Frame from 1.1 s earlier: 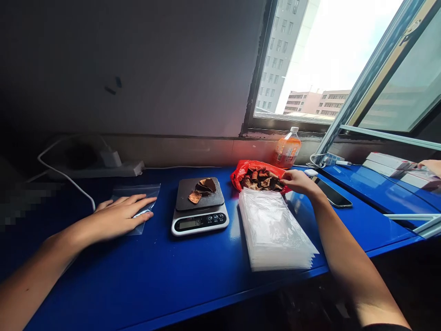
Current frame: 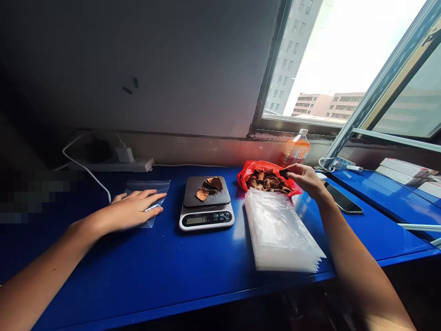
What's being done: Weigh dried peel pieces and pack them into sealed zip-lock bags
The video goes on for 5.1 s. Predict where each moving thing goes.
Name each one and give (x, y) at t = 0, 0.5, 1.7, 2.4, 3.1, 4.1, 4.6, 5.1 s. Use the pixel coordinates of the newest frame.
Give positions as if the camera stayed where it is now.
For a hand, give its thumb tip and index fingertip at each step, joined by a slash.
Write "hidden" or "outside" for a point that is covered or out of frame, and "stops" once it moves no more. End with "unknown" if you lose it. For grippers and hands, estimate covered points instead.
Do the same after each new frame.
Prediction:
clear zip-lock bag: (282, 225) (282, 225) (287, 226) (290, 229) (173, 243) (152, 211) (160, 196) (144, 202)
dark dried peel piece: (284, 174) (226, 191) (213, 197) (213, 197) hidden hidden hidden hidden
left hand: (162, 208)/(165, 194) (164, 210)/(167, 196) (161, 201)/(163, 190) (164, 203)/(166, 194) (174, 210)/(174, 214) (158, 196)/(149, 213) (178, 224)/(177, 164) (169, 204)/(152, 160)
right hand: (284, 175)/(282, 172) (231, 188)/(225, 183) (259, 197)/(253, 194) (262, 202)/(259, 200) (199, 194)/(193, 178) (187, 195)/(172, 193) (170, 216)/(169, 168) (193, 200)/(203, 187)

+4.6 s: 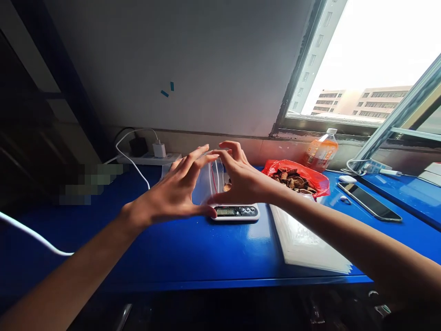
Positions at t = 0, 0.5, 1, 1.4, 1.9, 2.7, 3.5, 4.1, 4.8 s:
clear zip-lock bag: (201, 184) (186, 189) (185, 193) (190, 196) (184, 195) (201, 215) (190, 237) (185, 232) (179, 217)
bunch of dried peel pieces: (228, 185) (230, 184) (229, 179) (206, 157) (203, 180) (195, 241) (173, 267) (167, 260) (161, 256)
left hand: (218, 210)/(217, 157) (206, 193)/(192, 153) (210, 198)/(199, 161) (224, 192)/(198, 151) (216, 187)/(182, 145) (192, 171)/(192, 164) (205, 179)/(197, 181) (210, 181)/(210, 187) (192, 166)/(191, 169)
right hand: (210, 202)/(208, 160) (221, 192)/(229, 182) (221, 180)/(232, 183) (198, 157)/(204, 161) (190, 165)/(198, 149) (230, 185)/(230, 171) (209, 187)/(208, 171) (212, 186)/(214, 171) (225, 197)/(228, 188)

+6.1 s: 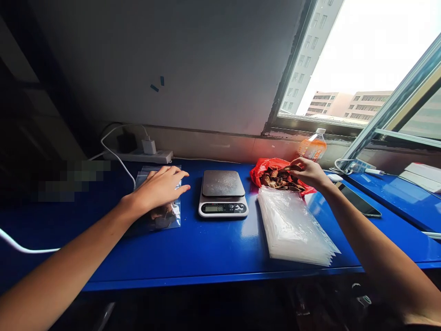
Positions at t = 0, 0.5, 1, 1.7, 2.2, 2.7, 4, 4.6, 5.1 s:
clear zip-lock bag: (157, 204) (155, 204) (155, 204) (155, 204) (160, 191) stops
bunch of dried peel pieces: (161, 214) (161, 202) (161, 202) (161, 202) hidden hidden hidden hidden hidden
curled tan and brown dried peel: (288, 170) (287, 169) (255, 174) (228, 182) stops
right hand: (291, 174)/(290, 169) (289, 172)/(292, 166) (259, 176)/(253, 170) (278, 167)/(273, 160) (283, 186)/(285, 188) (288, 188)/(296, 192) (292, 181)/(290, 178) (289, 179)/(288, 178) (296, 178)/(291, 176)

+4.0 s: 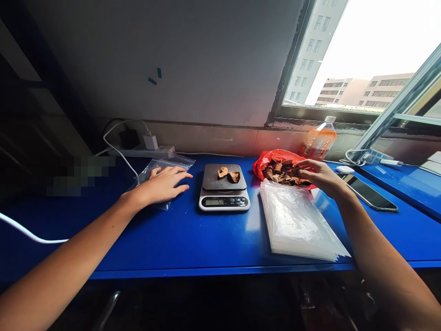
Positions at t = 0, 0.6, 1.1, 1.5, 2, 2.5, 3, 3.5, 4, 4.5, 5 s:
right hand: (296, 173)/(294, 170) (293, 171)/(293, 170) (301, 170)/(295, 168) (297, 172)/(293, 170) (292, 167)/(297, 178) (296, 175)/(291, 172) (294, 173)/(290, 175) (296, 169)/(295, 169) unknown

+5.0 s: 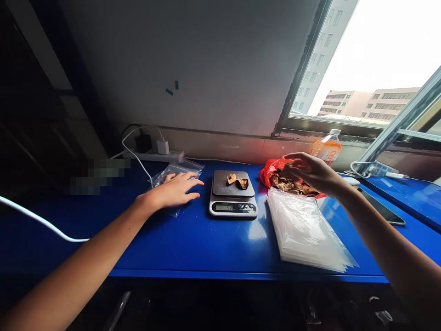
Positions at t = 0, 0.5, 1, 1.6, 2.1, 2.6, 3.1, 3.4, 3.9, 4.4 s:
dark brown dried peel piece: (286, 172) (241, 170) (239, 177) stops
oblong tan dried peel piece: hidden hidden hidden hidden hidden (291, 174) (271, 165) (226, 184) stops
right hand: (287, 171)/(282, 163) (240, 173)/(234, 170) (238, 171)/(230, 168) (297, 174)/(296, 177) (288, 178)/(282, 179) (295, 176)/(292, 174) (274, 169)/(268, 167) (227, 186)/(228, 187) (269, 159)/(262, 153) (297, 185)/(299, 185)

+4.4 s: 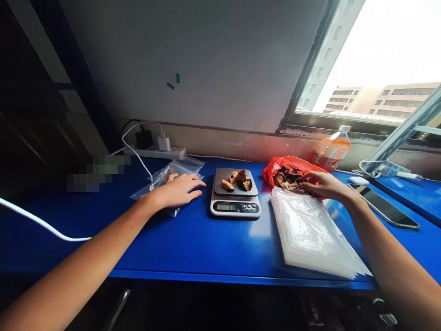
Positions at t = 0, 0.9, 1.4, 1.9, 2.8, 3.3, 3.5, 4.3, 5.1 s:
small dried peel sliver: hidden hidden hidden hidden hidden (282, 172) (257, 184) (240, 179) (311, 163)
left hand: (200, 192)/(204, 187) (200, 193)/(204, 187) (200, 191)/(204, 187) (200, 192)/(203, 186) (201, 195)/(205, 187) (200, 192)/(204, 185) (195, 189)/(198, 182) (192, 188)/(196, 182) (197, 192)/(201, 185)
right hand: (301, 185)/(302, 184) (316, 188)/(313, 190) (314, 188)/(308, 187) (314, 187)/(306, 181) unknown

